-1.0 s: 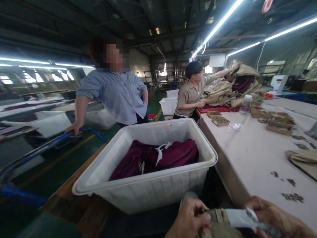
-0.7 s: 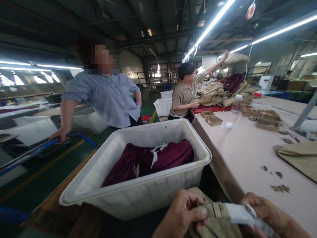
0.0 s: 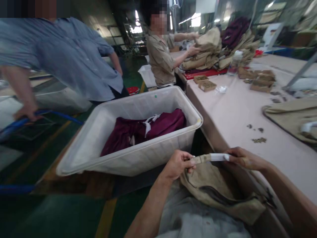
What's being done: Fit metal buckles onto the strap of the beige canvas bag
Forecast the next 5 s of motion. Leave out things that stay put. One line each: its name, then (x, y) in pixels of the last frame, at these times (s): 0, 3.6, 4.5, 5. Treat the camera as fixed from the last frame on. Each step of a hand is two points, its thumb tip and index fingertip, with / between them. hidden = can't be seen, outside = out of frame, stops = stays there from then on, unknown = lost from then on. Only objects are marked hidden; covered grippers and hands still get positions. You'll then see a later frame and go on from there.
beige canvas bag with white-wrapped strap: (220, 188) (204, 171) (212, 198) (203, 193)
right hand: (226, 159)/(226, 162) (199, 165)/(195, 163) (203, 167)/(202, 168) (203, 169)/(205, 173)

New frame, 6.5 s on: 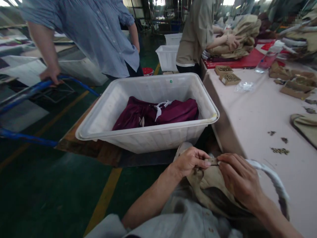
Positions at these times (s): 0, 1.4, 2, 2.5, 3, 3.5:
left hand: (212, 168)/(213, 164) (209, 165)/(208, 164) (213, 171)/(213, 171) (212, 173)/(211, 172) (211, 175)/(212, 171) (209, 176)/(209, 167)
right hand: (223, 169)/(217, 169) (280, 150)/(286, 156) (218, 168)/(214, 169) (220, 169)/(217, 172) (222, 171)/(214, 167) (219, 172)/(210, 171)

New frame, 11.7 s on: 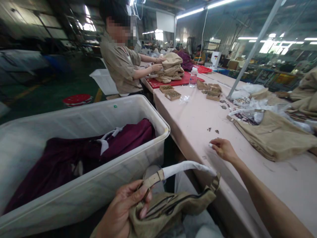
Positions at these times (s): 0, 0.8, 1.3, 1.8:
beige canvas bag with white-wrapped strap: (171, 208) (168, 204) (162, 205) (160, 212)
left hand: (149, 190)/(149, 202) (165, 190)/(166, 202) (161, 186)/(164, 195) (158, 185)/(160, 184)
right hand: (212, 149)/(210, 147) (210, 131)/(213, 131) (210, 132)/(214, 133) (215, 133)/(219, 134)

